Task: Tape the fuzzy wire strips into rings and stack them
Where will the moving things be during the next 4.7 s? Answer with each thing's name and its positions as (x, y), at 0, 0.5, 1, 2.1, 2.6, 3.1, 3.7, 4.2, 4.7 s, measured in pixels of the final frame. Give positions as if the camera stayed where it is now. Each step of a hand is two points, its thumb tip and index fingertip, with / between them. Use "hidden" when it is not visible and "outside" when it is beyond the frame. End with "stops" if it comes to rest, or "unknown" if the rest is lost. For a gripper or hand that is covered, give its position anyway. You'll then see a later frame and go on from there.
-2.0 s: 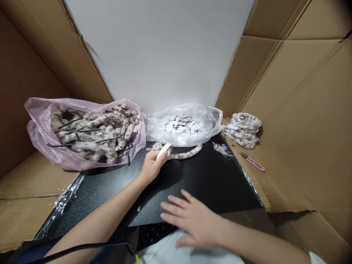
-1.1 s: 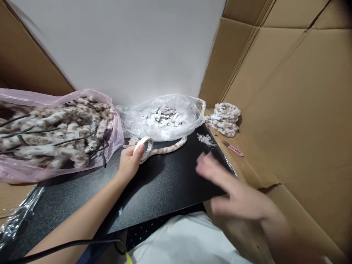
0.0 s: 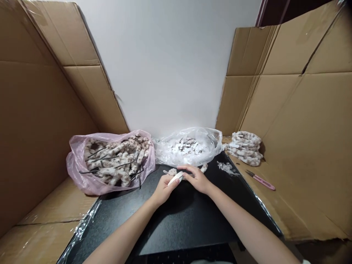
white tape roll: (176, 178) (190, 180) (188, 180) (187, 178) (190, 177) (193, 173) (189, 181) (190, 176) (185, 176)
fuzzy spotted wire strip: (188, 173) (188, 173) (188, 173) (181, 179) (180, 171) (180, 160) (182, 159) (182, 162) (179, 165)
left hand: (179, 177)/(172, 188) (184, 183)/(187, 185) (191, 194)/(190, 197) (189, 194)/(192, 192) (184, 183)/(190, 186) (177, 179)/(179, 168) (182, 184)/(184, 184) (190, 194)/(192, 181) (187, 188)/(190, 185)
right hand: (183, 171)/(178, 166) (194, 163)/(193, 172) (194, 166)/(193, 169) (194, 181)/(187, 166) (194, 177)/(192, 171) (202, 171)/(201, 175) (199, 173)/(197, 176) (192, 179)/(196, 175) (191, 181)/(192, 176)

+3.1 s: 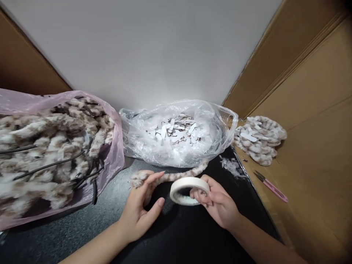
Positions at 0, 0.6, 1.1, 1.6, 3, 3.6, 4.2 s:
white tape roll: (189, 191) (181, 203) (182, 192) (174, 191) (169, 193) stops
fuzzy spotted wire strip: (168, 177) (172, 176) (171, 177) (165, 184) (158, 193) stops
left hand: (160, 196)/(164, 177) (168, 210)/(171, 207) (180, 220)/(184, 199) (176, 211)/(180, 203) (177, 210)/(181, 198) stops
right hand: (206, 192)/(202, 194) (198, 190)/(194, 191) (188, 209)/(194, 196) (185, 208)/(187, 201) (185, 204)/(189, 198) (184, 207)/(193, 196) (185, 205)/(194, 195)

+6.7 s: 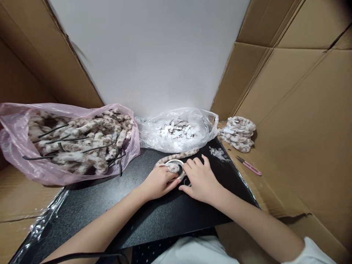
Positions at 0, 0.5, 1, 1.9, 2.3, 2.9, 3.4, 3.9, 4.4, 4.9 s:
fuzzy spotted wire strip: (169, 158) (170, 159) (150, 160) (157, 178) (152, 169) stops
torn piece of white tape: (187, 183) (188, 195) (207, 184) hidden hidden (185, 172) (180, 177) (182, 179) stops
left hand: (179, 181)/(175, 183) (179, 179)/(172, 185) (173, 175)/(167, 181) (178, 165)/(168, 171) (179, 162)/(177, 163) (179, 163)/(175, 173) (180, 165)/(178, 173) (178, 168)/(179, 173) (176, 169)/(174, 173) (176, 173)/(175, 177)
right hand: (180, 186)/(185, 172) (186, 185)/(184, 185) (205, 184)/(213, 190) (180, 167)/(188, 137) (180, 164)/(192, 140) (186, 161)/(190, 145) (177, 170)/(183, 178) (176, 168)/(186, 176) (178, 168)/(187, 178) (176, 170)/(182, 178)

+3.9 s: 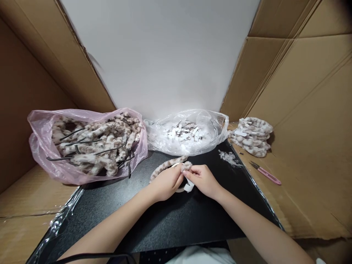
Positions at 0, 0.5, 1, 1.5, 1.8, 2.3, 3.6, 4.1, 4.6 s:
fuzzy spotted wire strip: (157, 171) (156, 171) (156, 172) (162, 178) (163, 183) (165, 186) (176, 171) (168, 188) (165, 190)
torn piece of white tape: (189, 184) (188, 185) (187, 187) (202, 154) (193, 155) hidden hidden hidden hidden
left hand: (185, 173)/(186, 177) (183, 173)/(181, 177) (183, 177)/(181, 181) (181, 171)/(181, 176) (181, 175)/(182, 185) (186, 171)/(181, 168) (187, 168)/(184, 175) (184, 166)/(180, 169) (183, 165)/(176, 169)
right hand: (183, 172)/(193, 181) (184, 173)/(194, 183) (182, 175)/(189, 183) (196, 176)/(203, 154) (186, 174)/(199, 157) (187, 171)/(201, 154) (188, 171)/(194, 153) (186, 174)/(199, 152) (189, 172)/(200, 152)

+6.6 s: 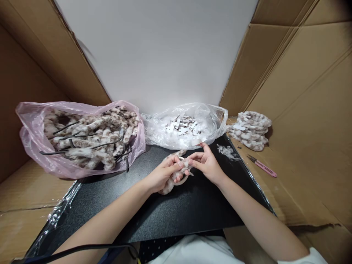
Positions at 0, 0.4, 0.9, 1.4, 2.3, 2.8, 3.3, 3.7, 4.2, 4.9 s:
fuzzy spotted wire strip: (167, 186) (166, 186) (165, 186) (163, 165) (166, 161) (170, 159) (175, 157) (184, 164) (192, 170) (165, 169)
torn piece of white tape: hidden hidden (197, 155) (186, 174) (191, 176) (189, 175) (186, 178) (189, 167) (185, 180) (186, 200)
left hand: (186, 164)/(179, 166) (183, 165)/(177, 165) (185, 163)/(177, 164) (186, 165)/(180, 167) (185, 168)/(186, 167) (186, 166)/(185, 168) (187, 164)/(184, 169) (191, 162)/(188, 167) (195, 163)/(191, 169) (191, 189)/(196, 192)
right hand: (188, 162)/(196, 148) (185, 171)/(193, 149) (197, 156)/(196, 160) (185, 168)/(193, 177) (184, 168)/(191, 175) (184, 166)/(186, 176) (180, 181)/(181, 175) (178, 183)/(180, 177) (183, 158)/(181, 158) (193, 185)/(198, 189)

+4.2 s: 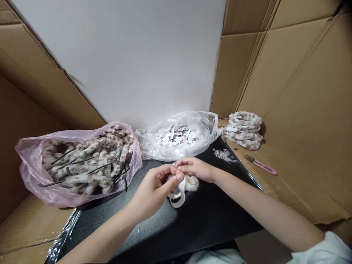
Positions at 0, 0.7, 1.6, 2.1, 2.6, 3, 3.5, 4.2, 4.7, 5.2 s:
fuzzy spotted wire strip: (186, 183) (160, 185) (160, 187) (160, 181) (162, 175) (160, 176) (157, 186) (159, 188) (157, 187) (178, 174)
torn piece of white tape: (179, 194) (183, 215) (185, 194) (181, 176) (177, 172) (180, 178) (184, 186) (185, 195) (183, 195) hidden
left hand: (185, 176)/(183, 182) (186, 202)/(192, 205) (187, 210)/(194, 213) (180, 196)/(184, 198) (180, 186)/(182, 193) (185, 188)/(181, 194) (184, 190)/(184, 196) (183, 189)/(183, 199) (186, 188)/(183, 201) (180, 179)/(181, 178)
right hand: (177, 171)/(175, 171) (191, 197)/(196, 201) (183, 199)/(185, 204) (179, 183)/(183, 186) (179, 177)/(180, 181) (184, 183)/(183, 189) (187, 192)/(184, 194) (196, 197)/(186, 204) (194, 194)/(188, 204) (178, 167)/(179, 169)

